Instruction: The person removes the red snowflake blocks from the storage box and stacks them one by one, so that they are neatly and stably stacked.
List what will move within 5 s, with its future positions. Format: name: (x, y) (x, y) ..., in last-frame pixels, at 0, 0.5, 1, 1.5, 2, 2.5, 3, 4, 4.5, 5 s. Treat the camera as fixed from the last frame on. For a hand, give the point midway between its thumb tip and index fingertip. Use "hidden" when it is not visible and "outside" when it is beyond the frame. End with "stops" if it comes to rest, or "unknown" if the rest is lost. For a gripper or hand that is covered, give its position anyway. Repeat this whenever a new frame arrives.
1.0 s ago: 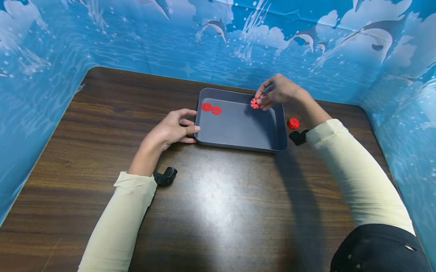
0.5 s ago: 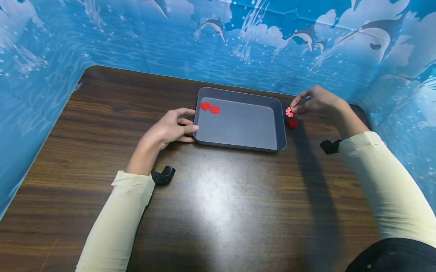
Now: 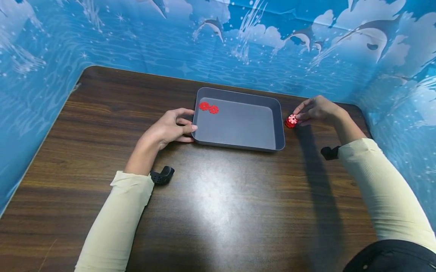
red snowflake block: (213, 110) (213, 110) (213, 110) (213, 110) (213, 110) (211, 110) (212, 112) (276, 103) (295, 116) (290, 120)
right hand: (290, 117) (291, 117) (280, 104) (248, 98) (218, 102) (206, 111) (208, 112) (272, 101) (292, 114) (290, 118)

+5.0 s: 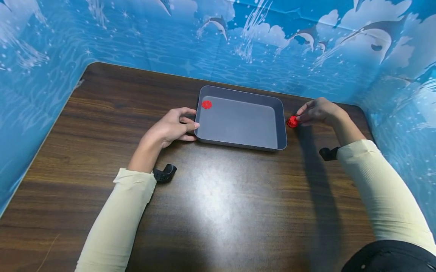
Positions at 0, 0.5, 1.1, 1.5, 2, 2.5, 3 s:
red snowflake block: (206, 104) (206, 104) (206, 104) (206, 104) (205, 108) (212, 108) (244, 97)
right hand: (293, 118) (281, 105) (229, 96) (205, 103) (200, 108) (207, 106) (239, 95)

